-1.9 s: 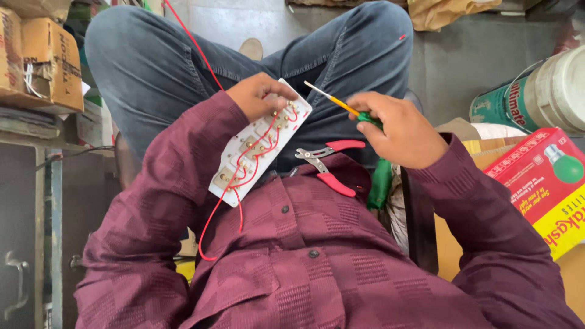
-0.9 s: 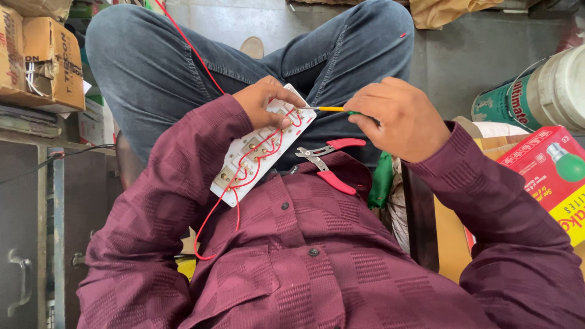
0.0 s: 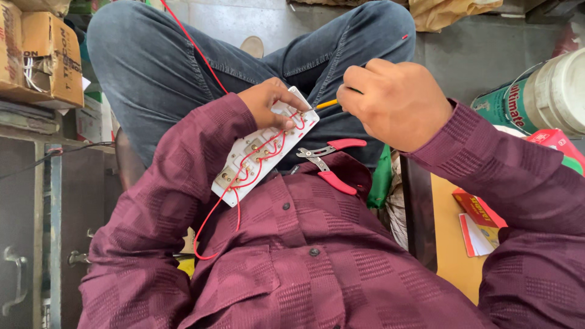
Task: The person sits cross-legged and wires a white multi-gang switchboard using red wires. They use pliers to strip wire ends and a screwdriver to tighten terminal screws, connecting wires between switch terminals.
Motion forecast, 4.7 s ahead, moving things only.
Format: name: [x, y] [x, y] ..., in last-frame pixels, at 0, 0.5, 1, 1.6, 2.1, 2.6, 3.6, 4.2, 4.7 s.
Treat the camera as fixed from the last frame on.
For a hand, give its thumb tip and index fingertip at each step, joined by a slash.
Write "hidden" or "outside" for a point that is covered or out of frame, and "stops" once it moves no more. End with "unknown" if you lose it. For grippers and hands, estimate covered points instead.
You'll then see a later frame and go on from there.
yellow and green screwdriver: [336, 101] [336, 99] [334, 103] [324, 112] [326, 107] [323, 108] [330, 104] [330, 103] [319, 109]
right hand: [350, 107]/[354, 105] [359, 105]/[352, 98] [356, 113]/[349, 101] [339, 123]/[345, 112] [328, 121]/[341, 105] [325, 118]/[346, 107] [329, 116]/[342, 102] [343, 114]/[343, 106] [337, 112]/[335, 105]

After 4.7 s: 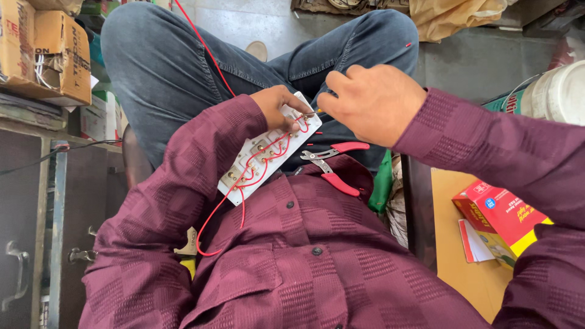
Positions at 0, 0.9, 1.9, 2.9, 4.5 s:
white switchboard with red wires: [269, 150] [267, 151] [284, 141] [327, 90] [319, 97]
yellow and green screwdriver: [324, 111] [326, 114] [338, 91] [399, 70] [393, 81]
left hand: [296, 131]/[313, 115] [294, 132]/[309, 114] [288, 112]/[292, 62] [195, 97]/[191, 79] outside
right hand: [342, 113]/[340, 107] [347, 125]/[350, 116] [328, 106]/[324, 102] [385, 79]/[380, 72] [382, 91]/[377, 77]

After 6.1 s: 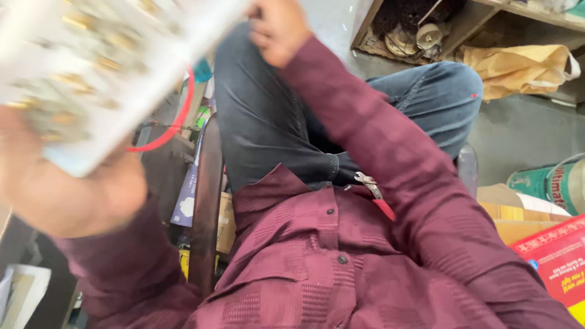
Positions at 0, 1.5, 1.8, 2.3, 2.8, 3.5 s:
white switchboard without wires: [105, 59] [349, 162] [345, 160] [346, 157] [349, 153] [343, 156]
yellow and green screwdriver: hidden [406, 166] [341, 197] [362, 193] [357, 192] [438, 156]
left hand: [27, 128]/[48, 91] [299, 178]/[301, 145] [302, 188]/[308, 136] [306, 162]/[305, 149] [310, 156]/[310, 145] [372, 150]/[383, 143]

